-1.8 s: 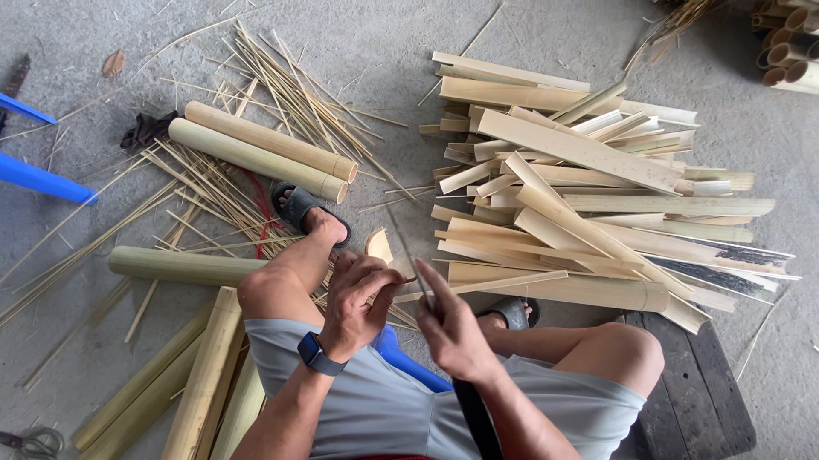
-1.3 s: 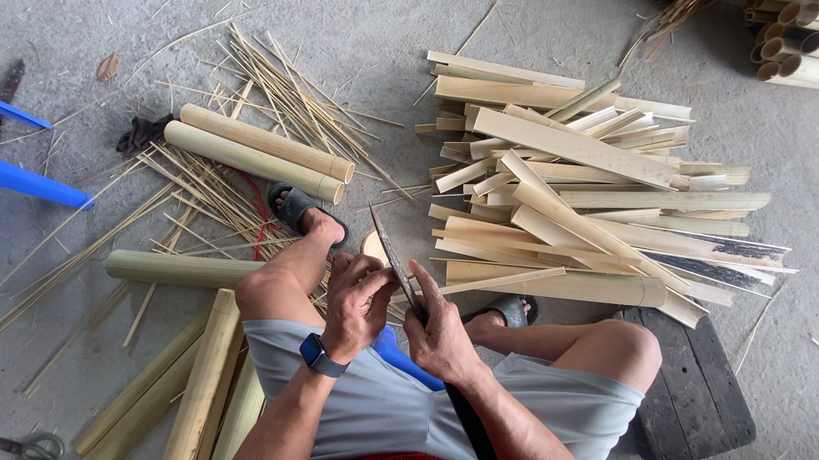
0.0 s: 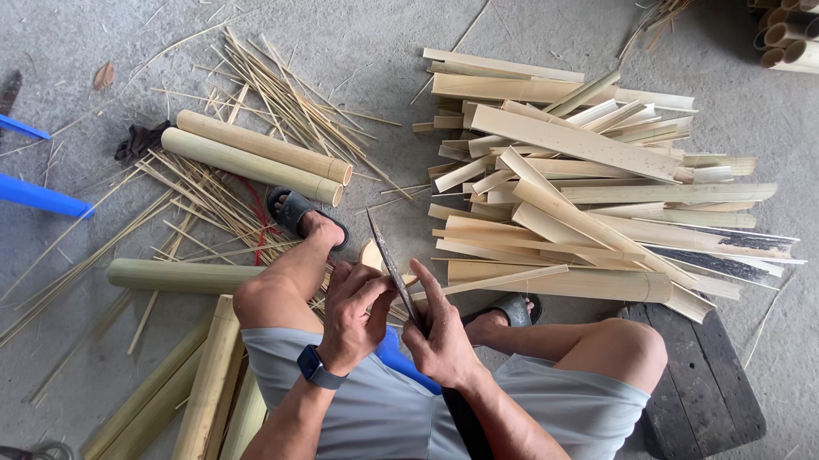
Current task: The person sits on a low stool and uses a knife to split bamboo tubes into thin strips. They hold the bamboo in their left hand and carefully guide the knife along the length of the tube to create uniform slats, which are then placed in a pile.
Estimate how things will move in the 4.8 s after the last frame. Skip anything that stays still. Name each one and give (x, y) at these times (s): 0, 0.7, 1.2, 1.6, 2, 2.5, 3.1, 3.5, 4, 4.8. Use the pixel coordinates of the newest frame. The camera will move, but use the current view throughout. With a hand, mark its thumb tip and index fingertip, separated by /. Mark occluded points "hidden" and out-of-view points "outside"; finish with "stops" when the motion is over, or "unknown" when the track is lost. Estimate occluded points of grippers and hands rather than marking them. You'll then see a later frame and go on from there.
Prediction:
long knife with black handle: (426, 339) (426, 340) (432, 356) (450, 325) (539, 313) (437, 341) (430, 346) (433, 339) (426, 351) (432, 345)
thin bamboo sliver: hidden hidden hidden (417, 272) (503, 244) (505, 254) stops
left hand: (393, 290)/(398, 282) (391, 291)/(399, 280) (392, 294)/(394, 286) (395, 287)/(401, 279) (386, 278)/(382, 273) (402, 290)/(404, 283) (391, 297)/(395, 293) (386, 287)/(391, 278) (393, 299)/(396, 291) (388, 295)/(390, 288)
right hand: (412, 329)/(418, 260) (410, 332)/(415, 264) (413, 334)/(416, 269) (434, 315)/(440, 258) (533, 261)/(571, 228) (417, 336)/(422, 272) (415, 341)/(415, 275) (415, 321)/(419, 266) (413, 343)/(417, 272) (415, 324)/(429, 265)

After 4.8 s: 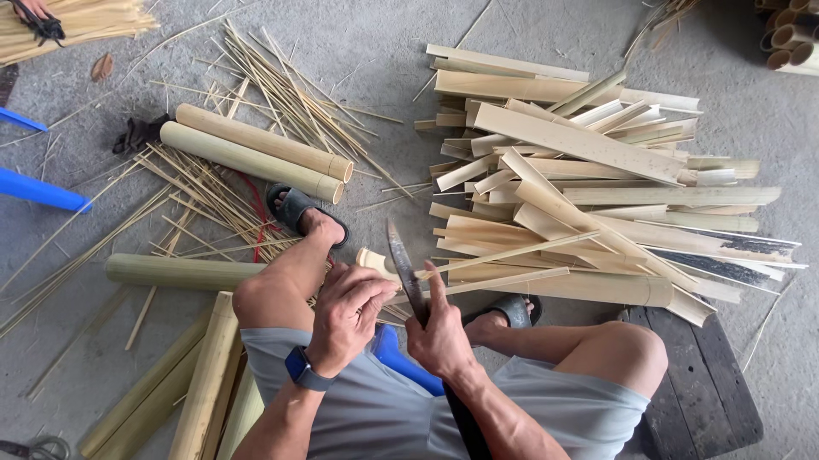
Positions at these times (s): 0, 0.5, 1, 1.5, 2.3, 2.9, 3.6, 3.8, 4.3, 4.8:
long knife with black handle: (433, 342) (531, 340) (507, 342) (439, 343) (443, 344) (433, 352) stops
curved bamboo section: (374, 268) (382, 270) (389, 271) (396, 276) (390, 280) (393, 286) (393, 283) (400, 287) stops
narrow greenish bamboo strip: hidden (507, 252) (534, 256) stops
left hand: (389, 291)/(391, 285) (393, 290)/(393, 281) (405, 288)/(405, 281) (404, 295)/(410, 289) (401, 296)/(401, 291) (402, 301)/(404, 297) (390, 302)/(398, 293) (403, 306)/(405, 295) stops
right hand: (416, 321)/(430, 262) (514, 273)/(532, 225) (483, 315)/(487, 255) (423, 335)/(425, 272) (426, 331)/(427, 274) (419, 345)/(430, 275) (418, 330)/(425, 271) (423, 343)/(435, 276) (418, 347)/(438, 272) (415, 337)/(429, 271)

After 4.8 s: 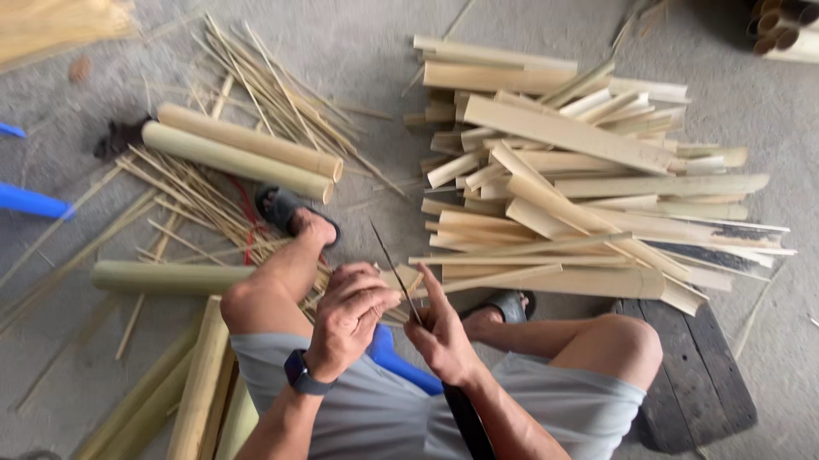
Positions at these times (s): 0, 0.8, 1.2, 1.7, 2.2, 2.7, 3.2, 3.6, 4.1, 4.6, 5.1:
long knife with black handle: (430, 342) (496, 315) (452, 331) (429, 342) (424, 354) (431, 337) (421, 334) (423, 330) (431, 332) (419, 334) (421, 345)
flat bamboo slat: hidden (448, 308) (416, 281) (416, 281) (416, 281) hidden hidden hidden hidden hidden hidden
left hand: (394, 298)/(396, 290) (390, 288)/(385, 279) (397, 295)/(400, 286) (391, 297)/(397, 291) (383, 306)/(384, 299) (391, 291)/(387, 286) (389, 288)/(393, 282) (386, 293)/(388, 287) (387, 282)/(389, 274) (388, 286)/(389, 283) (385, 297)/(386, 287)
right hand: (410, 329)/(423, 262) (470, 273)/(475, 251) (434, 328)/(434, 269) (413, 335)/(413, 273) (413, 345)/(405, 282) (415, 327)/(416, 265) (407, 328)/(414, 257) (406, 326)/(407, 261) (411, 303)/(421, 251) (407, 325)/(422, 253) (406, 337)/(421, 261)

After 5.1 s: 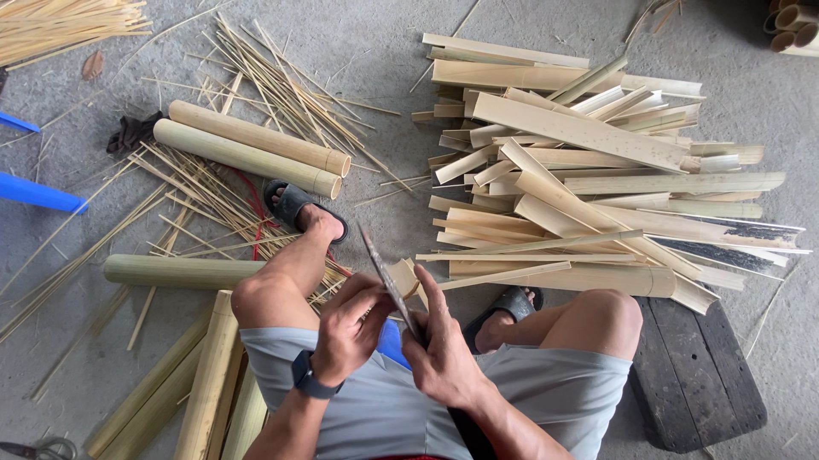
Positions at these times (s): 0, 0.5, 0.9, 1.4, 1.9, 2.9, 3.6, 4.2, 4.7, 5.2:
long knife with black handle: (426, 350) (422, 343) (424, 333) (416, 337) (417, 340) (416, 336) (416, 326) (405, 323) (410, 326) (411, 342)
curved bamboo section: (399, 281) (394, 275) (395, 277) (396, 276) (393, 279) (393, 274) (391, 264) (385, 262) (387, 264) (387, 272)
left hand: (390, 302)/(391, 292) (382, 291)/(382, 281) (379, 286)/(381, 279) (383, 295)/(386, 289) (380, 303)/(379, 297) (383, 294)/(383, 287) (375, 281)/(372, 272) (375, 284)/(374, 276) (379, 284)/(378, 276) (371, 294)/(373, 284)
right hand: (411, 342)/(427, 266) (405, 330)/(414, 258) (407, 320)/(419, 254) (406, 331)/(424, 256) (399, 337)/(411, 261) (407, 332)/(421, 253) (402, 311)/(414, 239) (399, 321)/(415, 245) (399, 325)/(409, 247) (403, 340)/(410, 255)

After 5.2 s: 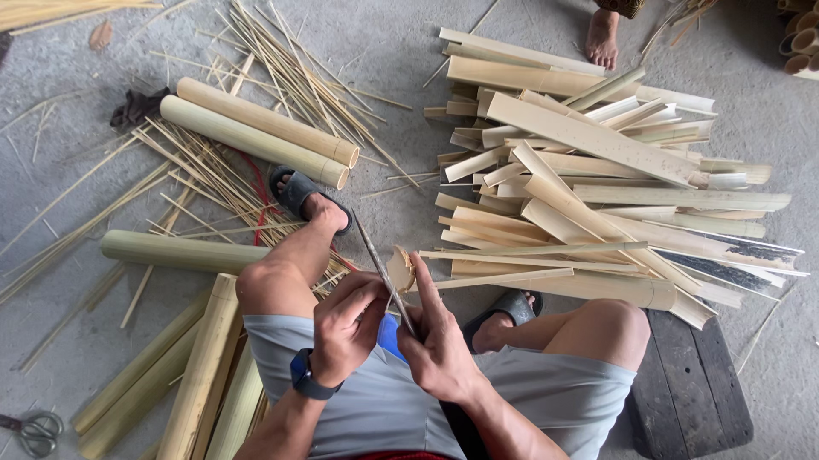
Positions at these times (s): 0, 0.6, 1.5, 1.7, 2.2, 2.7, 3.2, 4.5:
long knife with black handle: (420, 345) (427, 337) (440, 336) (468, 328) (555, 270) (562, 305) (557, 312) (624, 316)
curved bamboo section: (399, 272) (392, 261) (409, 264) (374, 281) (360, 287) (351, 215) hidden hidden
wide curved bamboo slat: hidden hidden (423, 257) (482, 235) (605, 192) (563, 188) stops
left hand: (382, 293)/(385, 285) (396, 281)/(395, 270) (410, 286)/(414, 280) (378, 292)/(380, 285) (365, 298)/(364, 288) (366, 284)/(375, 265) (461, 344)/(494, 319) (291, 324)/(271, 307)
right hand: (411, 342)/(423, 256) (388, 283)/(391, 265) (397, 280)/(399, 276) (447, 255)/(447, 274) (556, 205)/(568, 216) (542, 271)/(533, 244) (540, 281)/(536, 256) (612, 299)/(598, 284)

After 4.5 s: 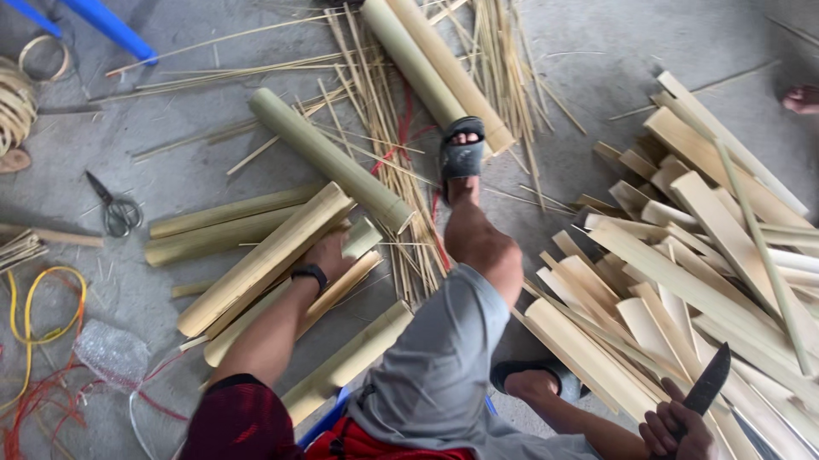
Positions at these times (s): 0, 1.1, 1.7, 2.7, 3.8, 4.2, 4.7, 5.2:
long knife with black handle: (678, 428) outside outside (592, 418) (560, 429) (570, 431) (586, 446) (563, 433)
bunch of split bamboo pieces: (326, 291) (314, 305) (379, 274) (555, 239) (543, 334) (559, 346) (534, 379) (512, 380)
left hand: (356, 257)/(346, 234) (406, 267)/(400, 253) (409, 256)/(412, 249) (545, 245)/(543, 241) (534, 337)/(552, 335) (550, 352)/(569, 357) (514, 434)/(532, 429) (447, 391)/(489, 415)
right hand: (676, 405)/(664, 383) (642, 459)/(631, 440) (620, 448)/(607, 426) (594, 378)/(587, 350) (568, 391)/(561, 364) (579, 391)/(572, 368) (588, 406)/(588, 379) (569, 384)/(568, 362)

